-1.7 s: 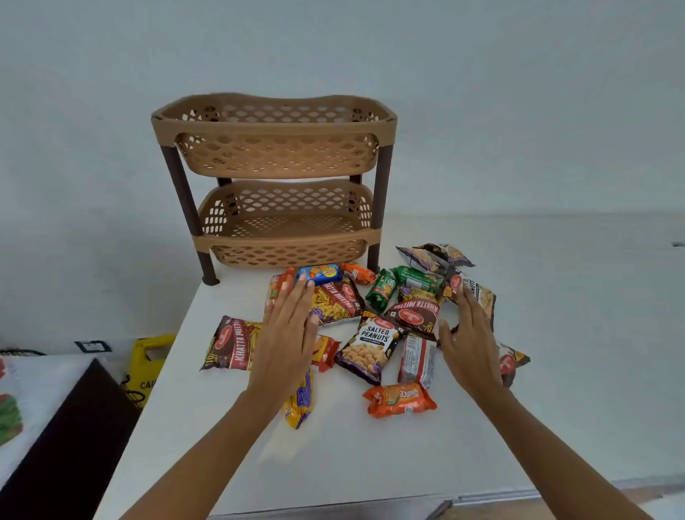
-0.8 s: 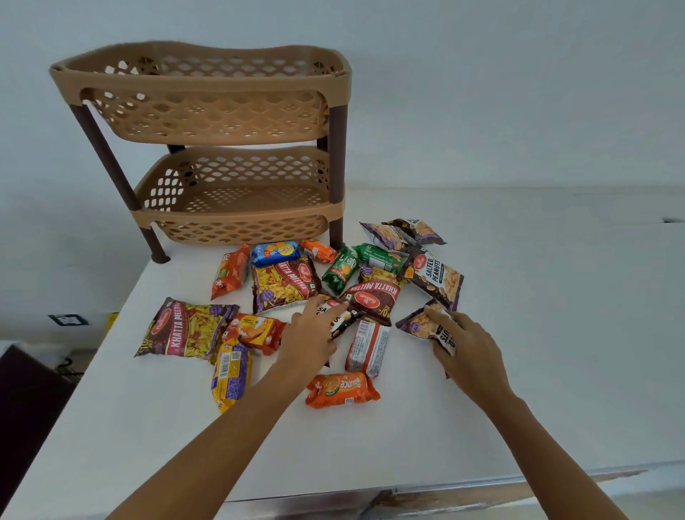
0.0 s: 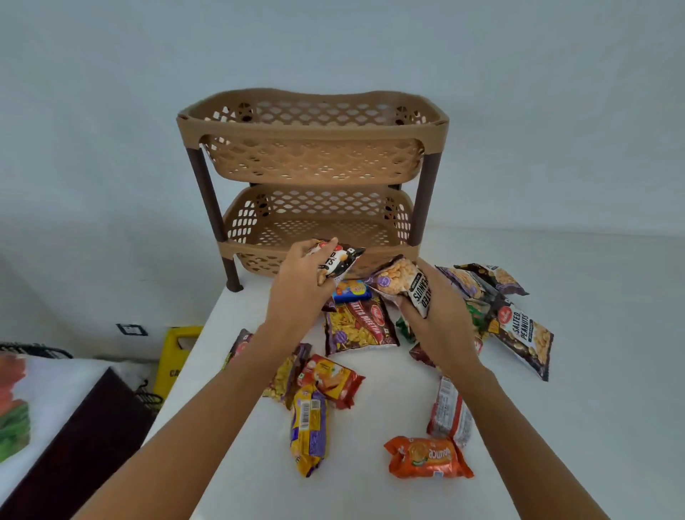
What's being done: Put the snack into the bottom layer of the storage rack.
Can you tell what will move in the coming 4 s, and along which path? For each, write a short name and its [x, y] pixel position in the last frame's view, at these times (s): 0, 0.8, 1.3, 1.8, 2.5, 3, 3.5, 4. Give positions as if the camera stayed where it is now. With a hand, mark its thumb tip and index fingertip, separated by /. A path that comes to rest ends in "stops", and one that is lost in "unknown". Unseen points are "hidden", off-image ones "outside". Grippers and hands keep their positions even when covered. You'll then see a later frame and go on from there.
black salted peanuts packet: [335, 261] [284, 239] [289, 249] [289, 248] [266, 237] stops
black salted peanuts packet: [402, 283] [327, 227] [320, 251] [317, 246] [328, 245] [328, 245] [326, 248] [329, 253]
maroon Khatta Meetha packet: [360, 324] [360, 324] [360, 324] [360, 324] [350, 326] [357, 316] [346, 232] [369, 250]
left hand: [327, 273]/[327, 232] [272, 243]/[297, 219] [292, 257]/[299, 238] [289, 243]/[288, 233] [302, 241]/[310, 237] [315, 240]/[321, 231] [327, 252]/[335, 241] [325, 265]/[331, 243]
right hand: [394, 291]/[413, 256] [337, 236]/[327, 208] [332, 272]/[318, 240] [321, 239]/[316, 225] [340, 343]/[338, 307] [349, 319]/[345, 293] [344, 234]/[345, 211] [371, 243]/[361, 226]

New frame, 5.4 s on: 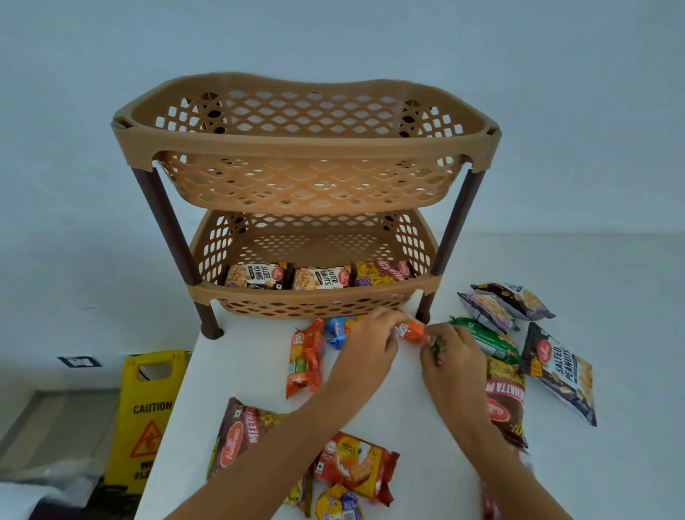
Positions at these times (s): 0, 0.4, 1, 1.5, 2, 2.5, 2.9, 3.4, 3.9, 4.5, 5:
small orange biscuit pack: [410, 330] [414, 329] [414, 315] [308, 253] [266, 234] [266, 243] stops
green biscuit pack: [438, 347] [454, 356] [468, 348] [381, 277] [312, 242] [293, 241] [288, 238] stops
orange Good Day biscuit pack: [305, 358] [305, 358] [305, 358] [305, 358] [305, 358] [305, 358] [305, 358] [312, 351] [314, 358] [329, 258] [329, 241]
blue biscuit pack: [347, 329] [347, 329] [347, 329] [347, 329] [347, 329] [347, 329] [347, 329] [352, 340] [361, 347] [381, 256] [358, 239]
left hand: [396, 330]/[411, 313] [401, 332]/[415, 309] [436, 328]/[406, 296] [327, 250]/[299, 242] [276, 234]/[256, 223] [265, 242]/[251, 237] [254, 215]/[251, 217] [321, 339]/[307, 327] [326, 361]/[300, 355] [340, 260]/[321, 251] [337, 231]/[321, 220]
right hand: [428, 344]/[429, 331] [445, 361]/[450, 352] [447, 368]/[478, 328] [360, 288]/[377, 254] [296, 230]/[320, 217] [278, 228]/[304, 217] [312, 213]/[318, 209] [358, 341]/[359, 325] [358, 362]/[368, 325] [375, 275]/[390, 239] [350, 229]/[366, 219]

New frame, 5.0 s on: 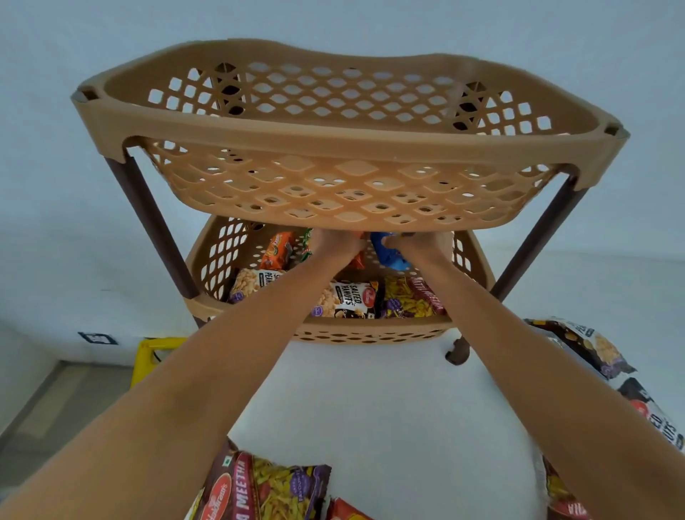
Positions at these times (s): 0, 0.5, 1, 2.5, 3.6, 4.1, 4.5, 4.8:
green biscuit pack: [544, 396] [544, 396] [544, 396] [476, 388] [413, 241] [406, 249] [421, 259] [421, 259]
left hand: [365, 239]/[349, 223] [351, 239]/[338, 229] [358, 270]/[348, 254] [363, 309]/[368, 311] [392, 263]/[384, 237] [386, 238]/[373, 233] [348, 355]/[350, 334] [272, 504]/[279, 433]
right hand: [382, 238]/[401, 227] [370, 240]/[399, 224] [414, 288]/[415, 273] [480, 423]/[507, 389] [405, 247]/[426, 245] [420, 224]/[423, 210] [410, 359]/[414, 329] outside/[377, 496]

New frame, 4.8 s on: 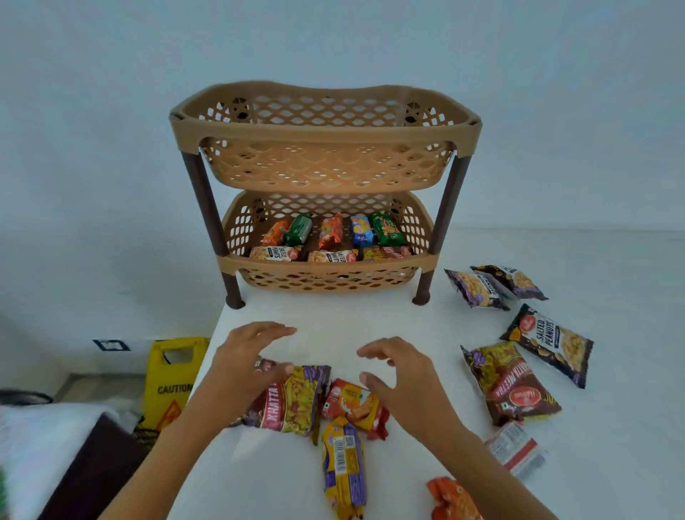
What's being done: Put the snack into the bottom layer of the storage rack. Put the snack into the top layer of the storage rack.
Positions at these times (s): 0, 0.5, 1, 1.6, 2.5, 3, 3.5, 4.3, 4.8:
maroon Khatta Meetha packet: [283, 397] [291, 397] [287, 379] [265, 105] [289, 168] [284, 166] [284, 169] [274, 167] [266, 165]
red and yellow biscuit pack: [356, 406] [355, 400] [379, 353] [414, 134] [339, 92] [294, 109] [270, 128] [272, 143] [272, 143]
left hand: [293, 367]/[294, 327] [281, 434]/[297, 358] [278, 387]/[285, 350] [267, 121]/[267, 54] [289, 141]/[276, 142] [265, 166]/[269, 127] [271, 153]/[254, 137] [304, 147]/[315, 162] [388, 387]/[395, 391]
right hand: [363, 375]/[359, 352] [353, 427]/[358, 378] [378, 376]/[388, 332] [400, 161]/[434, 98] [335, 104]/[345, 69] [275, 107]/[303, 105] [274, 109]/[289, 107] [351, 168]/[356, 167] [459, 378]/[462, 352]

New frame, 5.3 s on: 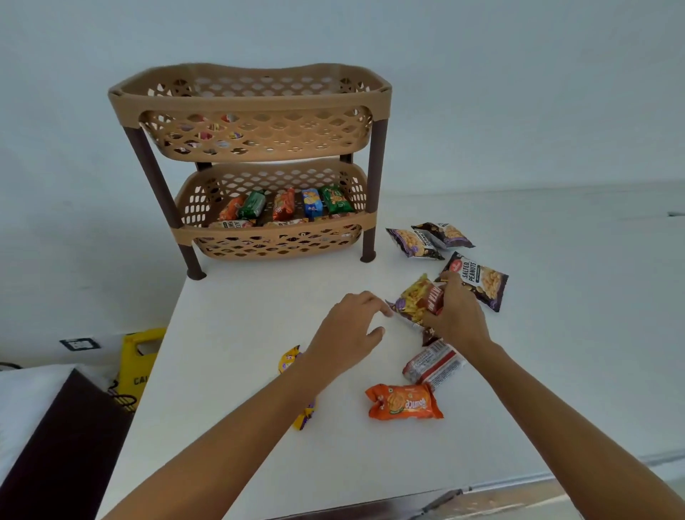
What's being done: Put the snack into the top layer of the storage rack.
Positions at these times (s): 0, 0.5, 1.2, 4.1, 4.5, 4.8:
maroon Khatta Meetha packet: [422, 303] [427, 294] [381, 233] [277, 128] stops
black salted peanuts packet: [475, 280] [475, 280] [459, 260] [333, 126] stops
left hand: [383, 326]/[390, 310] [405, 311]/[409, 267] [378, 258]/[357, 211] [268, 62]/[282, 77] [364, 125]/[374, 138] [413, 212]/[418, 211]
right hand: [419, 317]/[439, 279] [414, 289]/[421, 262] [460, 272]/[464, 243] [321, 52]/[312, 44] [410, 100]/[402, 94] [451, 190]/[449, 181]

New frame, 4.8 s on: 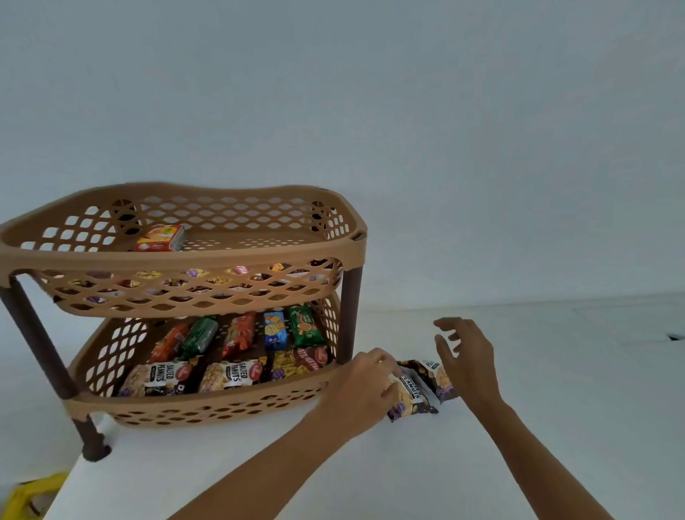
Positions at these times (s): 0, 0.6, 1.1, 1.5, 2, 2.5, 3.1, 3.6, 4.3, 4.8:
black salted peanuts packet: [433, 377] [430, 368] [414, 248] [281, 159] [280, 236] [260, 236] stops
yellow and purple biscuit pack: outside outside outside outside outside outside outside outside outside [107, 253]
silver and red biscuit pack: outside outside outside outside outside outside outside outside outside [279, 231]
left hand: [397, 376]/[403, 370] [407, 387]/[413, 368] [343, 252]/[359, 241] [199, 212]/[193, 195] [176, 259]/[189, 231] [179, 255]/[186, 240] [207, 308]/[224, 285] outside outside [156, 233]/[141, 207]
right hand: [441, 336]/[438, 324] [434, 371]/[428, 347] [410, 253]/[417, 213] [301, 172]/[289, 136] [270, 239]/[269, 215] [251, 197]/[269, 192] [294, 304]/[271, 286] outside outside [237, 278]/[279, 188]

